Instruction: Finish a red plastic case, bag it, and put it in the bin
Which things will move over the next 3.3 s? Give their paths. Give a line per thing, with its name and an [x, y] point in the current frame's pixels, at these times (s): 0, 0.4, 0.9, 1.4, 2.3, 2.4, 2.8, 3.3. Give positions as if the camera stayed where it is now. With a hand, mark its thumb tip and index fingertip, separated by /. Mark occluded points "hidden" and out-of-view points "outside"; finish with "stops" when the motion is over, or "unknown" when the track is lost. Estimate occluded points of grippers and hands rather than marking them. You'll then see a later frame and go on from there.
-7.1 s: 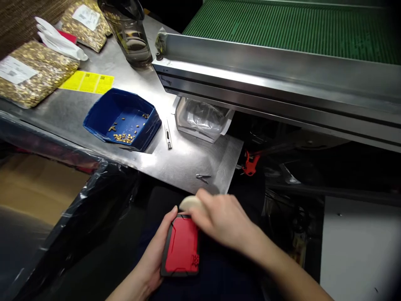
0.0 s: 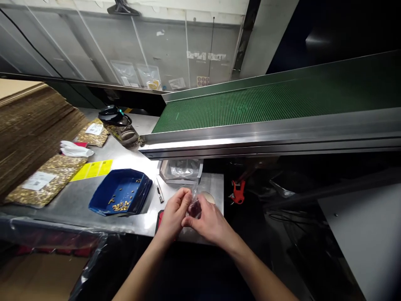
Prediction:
red and black plastic case: [160, 221] [160, 221] [160, 221] [163, 224] [183, 263] [184, 269] [189, 257] [190, 253]
small clear plastic bag: [194, 205] [168, 271] [158, 293] [138, 283] [167, 260] [174, 257] [181, 242] [189, 240]
left hand: [187, 190]/[187, 199] [159, 263]/[154, 262] [150, 296]/outside [131, 278]/[140, 295] [159, 256]/[163, 257] [164, 255]/[167, 256] [166, 259]/[171, 253] [184, 263]/[190, 257]
right hand: [189, 217]/[196, 211] [188, 269]/[193, 272] [170, 285]/[176, 274] [166, 231]/[167, 238] [193, 270]/[196, 275] [196, 282]/[199, 284] [197, 267]/[198, 274] [196, 274]/[190, 264]

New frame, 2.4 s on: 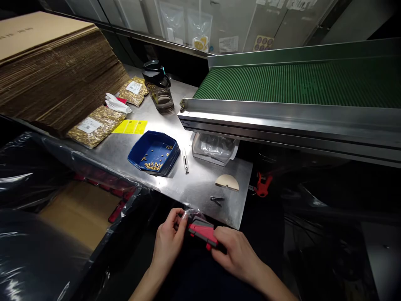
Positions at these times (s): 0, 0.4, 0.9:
red and black plastic case: [204, 233] [213, 226] [216, 223]
small clear plastic bag: [195, 221] [204, 210] [213, 212]
left hand: [187, 216]/[187, 217] [190, 220]/[194, 217] [208, 229]/[214, 226]
right hand: [212, 247]/[214, 249] [216, 236]/[217, 242] [217, 242]/[211, 232]

